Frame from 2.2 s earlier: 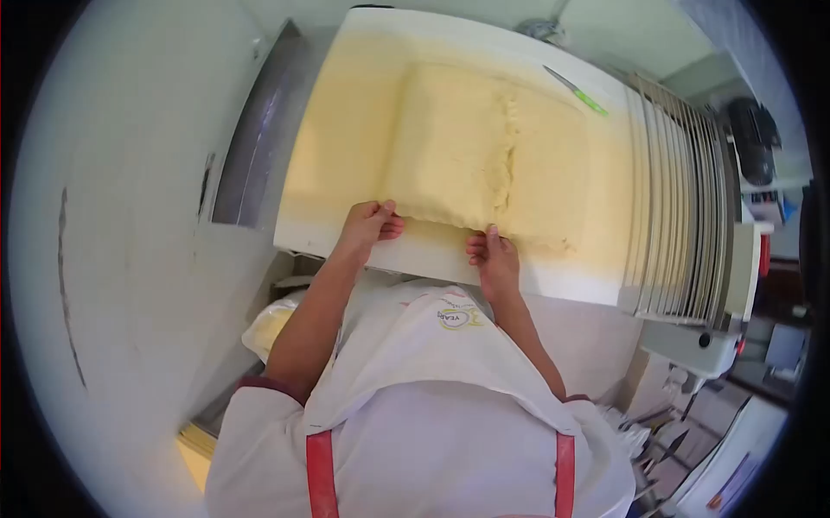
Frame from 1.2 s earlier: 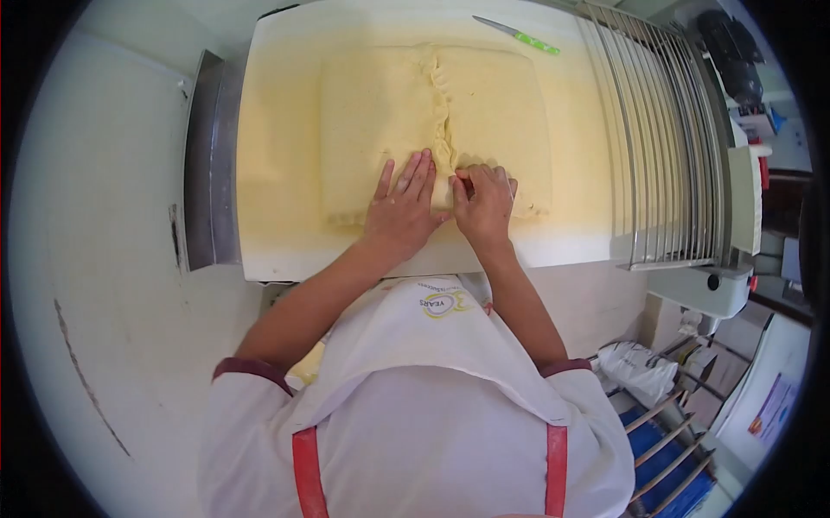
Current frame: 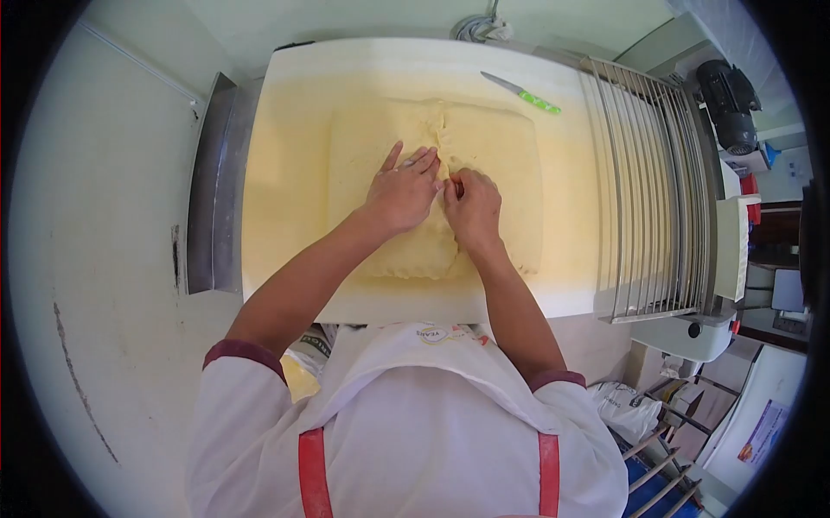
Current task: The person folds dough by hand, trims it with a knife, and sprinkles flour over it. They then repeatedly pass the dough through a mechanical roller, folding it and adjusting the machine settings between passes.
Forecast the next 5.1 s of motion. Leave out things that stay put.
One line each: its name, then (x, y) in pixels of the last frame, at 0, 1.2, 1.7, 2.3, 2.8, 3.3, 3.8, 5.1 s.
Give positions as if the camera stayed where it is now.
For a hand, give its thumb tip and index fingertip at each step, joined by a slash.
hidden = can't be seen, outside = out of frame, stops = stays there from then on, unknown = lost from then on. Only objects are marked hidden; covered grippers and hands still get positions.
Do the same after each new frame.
green-handled knife: (521, 93) (521, 93) (522, 91) (536, 136) (536, 155) (526, 335) (360, 173) (322, 292)
left hand: (434, 181)/(434, 161) (327, 121)/(331, 115) (451, 170)/(438, 128) (546, 176)/(543, 141) (543, 172)/(541, 137) (544, 178)/(537, 152) (356, 150)/(371, 162) (318, 288)/(315, 270)
right hand: (443, 186)/(456, 183) (444, 113)/(451, 119) (526, 87)/(523, 73) (549, 144)/(551, 131) (553, 163)/(552, 151) (540, 350)/(550, 332) (469, 281)/(475, 253) (432, 288)/(429, 267)

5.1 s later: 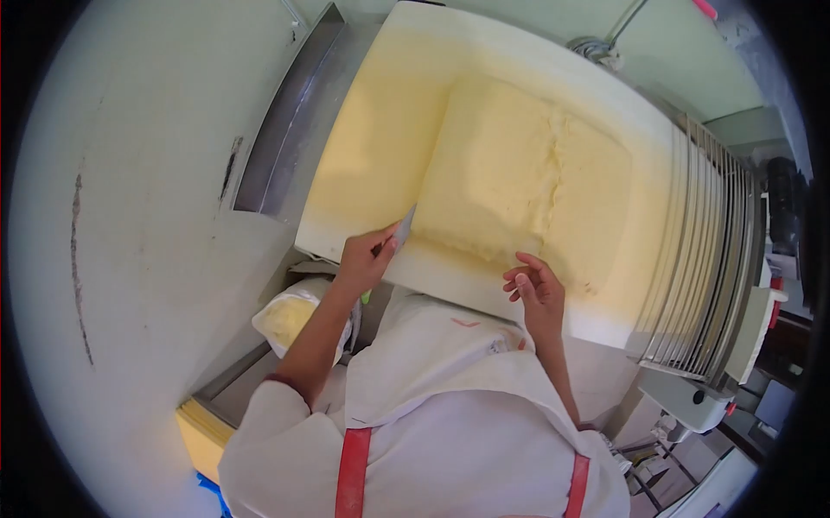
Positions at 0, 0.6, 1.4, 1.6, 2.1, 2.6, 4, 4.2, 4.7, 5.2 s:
folded dough slab: (525, 181) (525, 181) (525, 181) (525, 181) (525, 181) (525, 181) (525, 181) (527, 187) (535, 187) (559, 186)
green-handled knife: (390, 249) (618, 364) hidden hidden hidden hidden hidden hidden hidden hidden
left hand: (394, 243)/(396, 224) (613, 280)/(613, 258) (411, 163)/(409, 162) (417, 161)/(417, 158) (432, 232)/(416, 197) (428, 228)/(415, 195) (475, 188)/(466, 145) (457, 101)/(430, 86) (502, 85)/(487, 85) (608, 85)/(599, 80)
right hand: (517, 276)/(518, 255) (614, 354)/(601, 368) (650, 407)/(648, 392) (750, 390)/(752, 381) (756, 359)/(754, 355) (629, 282)/(631, 260) (696, 327)/(688, 311) (638, 194)/(643, 185) (630, 154)/(620, 151) (622, 232)/(607, 204)

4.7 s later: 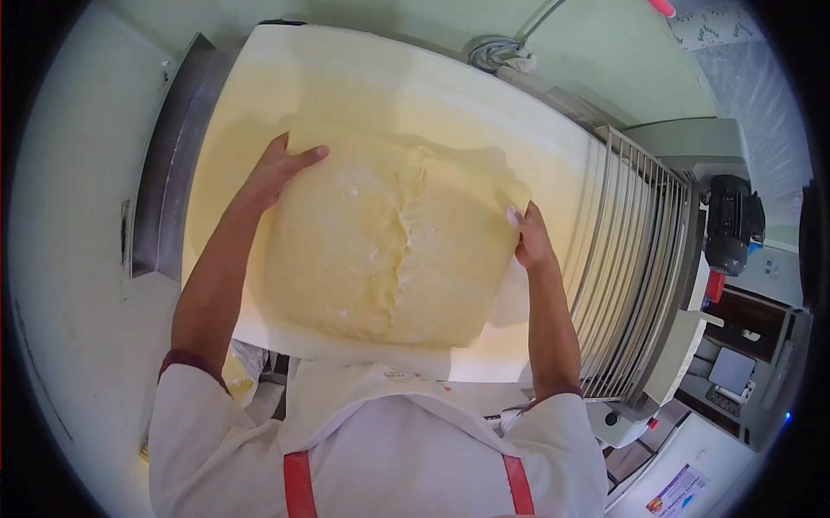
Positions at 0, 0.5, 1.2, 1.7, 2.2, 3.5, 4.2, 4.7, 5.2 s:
folded dough slab: (396, 240) (431, 230) (463, 239) (472, 242) (467, 238) (465, 237) (470, 241) (467, 244) (470, 238)
left hand: (328, 147)/(323, 138) (476, 126)/(471, 113) (457, 131)/(440, 134) (473, 153)/(436, 130) (423, 127)/(418, 111) (443, 147)/(439, 105) (412, 316)/(394, 303) (423, 321)/(409, 295) (418, 326)/(404, 293)
right hand: (510, 204)/(504, 191) (508, 273)/(490, 245) (562, 181)/(558, 182) (555, 191)/(574, 189) (430, 122)/(459, 87) (539, 162)/(567, 139) (521, 330)/(545, 317) (494, 310)/(525, 277) (451, 299)/(489, 263)

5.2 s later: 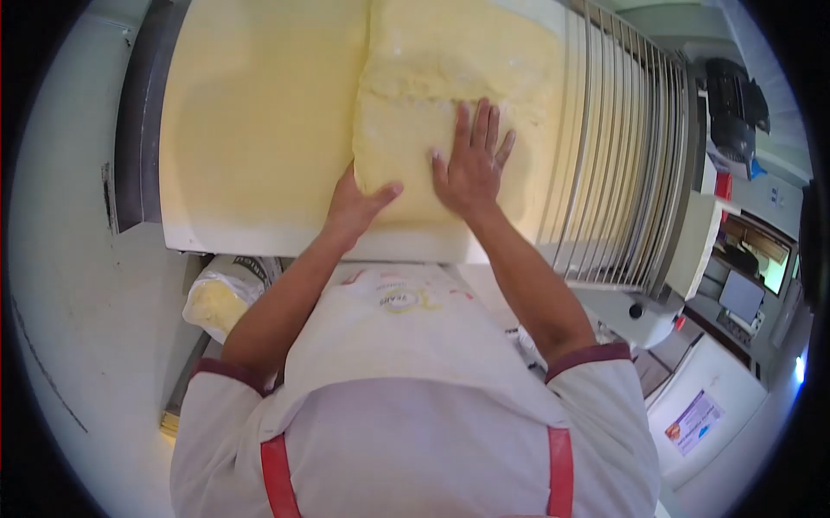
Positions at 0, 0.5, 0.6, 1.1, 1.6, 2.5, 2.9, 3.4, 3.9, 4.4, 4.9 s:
left hand: (400, 183)/(382, 155) (384, 191)/(381, 171) (374, 202)/(376, 187) (403, 168)/(395, 122) (484, 96)/(485, 54) (551, 122)/(558, 91) (541, 151)/(550, 112) (515, 136)/(515, 88) (495, 109)/(486, 59) (452, 86)/(419, 37) (530, 196)/(528, 161)

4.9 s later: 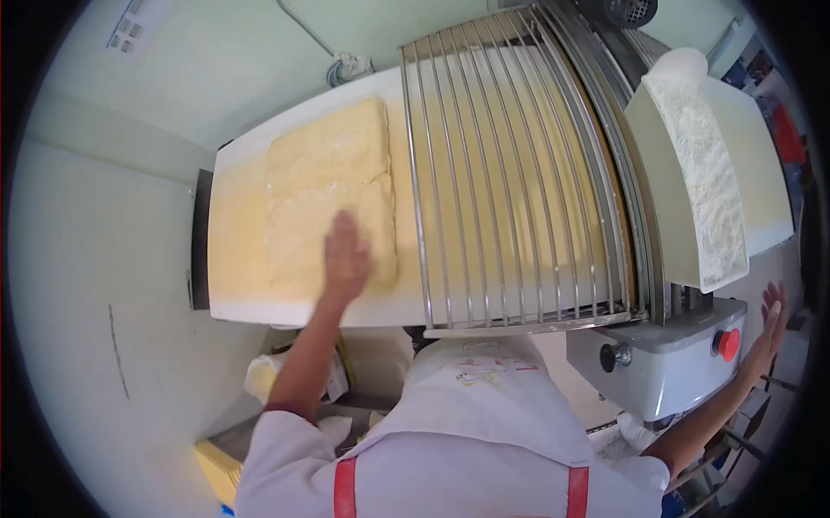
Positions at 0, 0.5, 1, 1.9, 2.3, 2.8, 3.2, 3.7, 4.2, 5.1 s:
grey roller adjustment handle: hidden (664, 414) (663, 416) (682, 419) (680, 421) (664, 422) (661, 418) (658, 410) (665, 419) (655, 408)
left hand: (363, 244)/(345, 215) (398, 285)/(377, 265) (649, 427)/(643, 414) (670, 415)/(676, 406) (670, 413)/(672, 408) (679, 408)/(679, 406) (680, 411)/(679, 406) (670, 406)/(659, 401) (666, 404)/(659, 404) (668, 398)/(660, 396)
right hand: (780, 306)/(780, 286) (755, 299)/(736, 296) (754, 302)/(736, 302) (737, 383)/(743, 381) (717, 402)/(714, 407) (612, 424)/(606, 390) (603, 405)/(613, 379) (586, 428)/(587, 381) (728, 397)/(725, 405) (748, 298)/(727, 295)

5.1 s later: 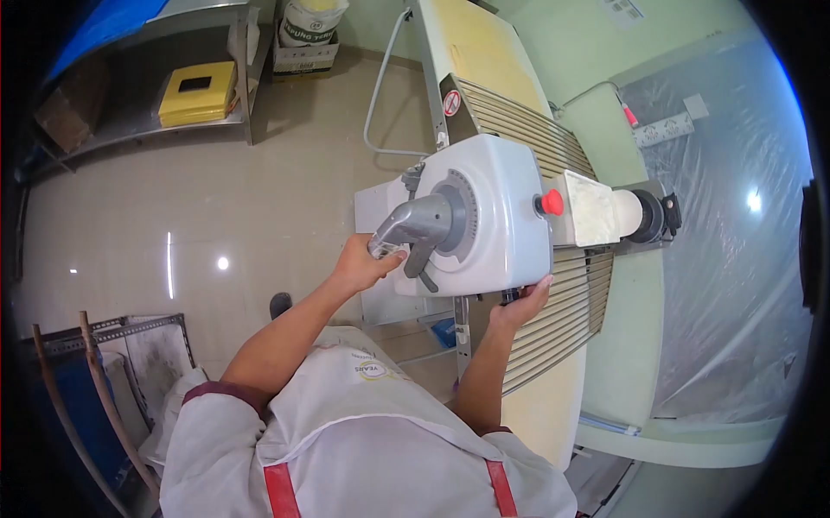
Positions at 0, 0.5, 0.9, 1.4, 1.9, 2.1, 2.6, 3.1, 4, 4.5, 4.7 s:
folded dough slab: (499, 84) (499, 84) (499, 84) (499, 84) (499, 84) (499, 84) (499, 84) (499, 84) (531, 335) (521, 285) (521, 285)
grey roller adjustment handle: (412, 223) (413, 222) (412, 217) (408, 217) (408, 224) (409, 225) (413, 222) (406, 213) (354, 186) (397, 225) (390, 217)
left hand: (402, 259)/(389, 262) (397, 253)/(394, 239) (409, 240)/(399, 233) (409, 236)/(398, 233) (399, 252)/(390, 248) (403, 248)/(390, 247) (396, 238)/(385, 231) (396, 235)/(387, 230) (374, 174)/(359, 161) (414, 213)/(393, 199) (401, 205)/(384, 206)
right hand: (553, 279)/(538, 265) (542, 276)/(552, 258) (525, 257)/(535, 230) (517, 211)/(520, 185) (476, 126)/(486, 138) (471, 123)/(478, 139) (471, 124)/(486, 139) (482, 144)/(489, 128) (545, 403)/(548, 400) (552, 360)/(559, 355) (558, 381)/(571, 379)

